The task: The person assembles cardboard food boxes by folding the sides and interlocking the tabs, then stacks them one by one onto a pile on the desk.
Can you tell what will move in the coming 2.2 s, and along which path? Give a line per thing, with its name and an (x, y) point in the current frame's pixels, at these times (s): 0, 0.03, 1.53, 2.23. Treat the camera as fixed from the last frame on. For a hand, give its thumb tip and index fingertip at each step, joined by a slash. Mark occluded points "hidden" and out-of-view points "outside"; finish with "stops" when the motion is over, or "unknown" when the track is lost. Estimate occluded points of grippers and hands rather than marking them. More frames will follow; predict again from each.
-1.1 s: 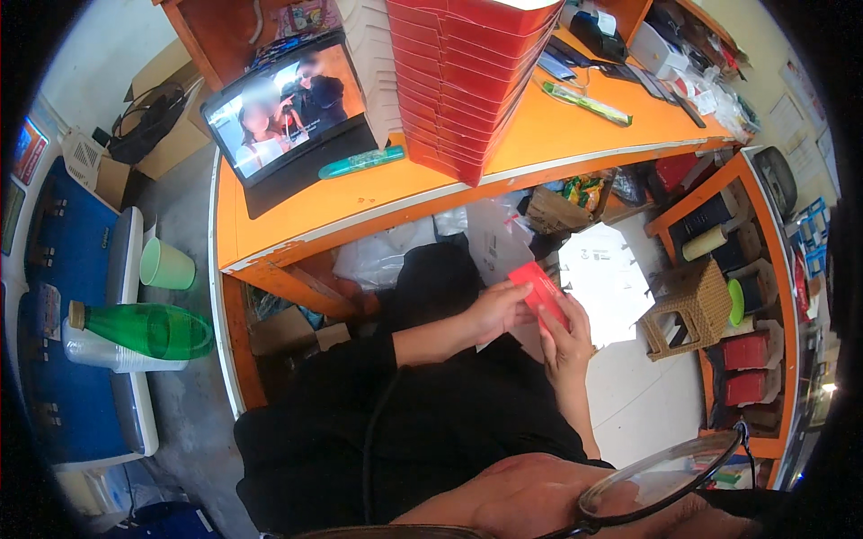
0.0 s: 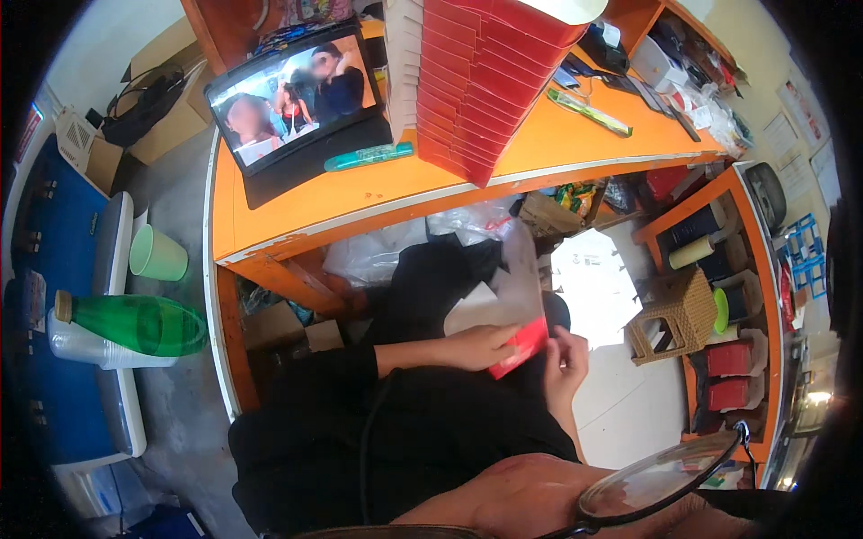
red and white cardboard food box: (507, 313) (506, 306) (523, 316) (526, 327)
left hand: (517, 359)/(519, 343) (518, 354)/(519, 337) (466, 288)/(468, 264) (458, 345)/(477, 275)
right hand: (534, 354)/(535, 346) (543, 349)/(550, 338) (566, 341)/(571, 314) (575, 343)/(570, 316)

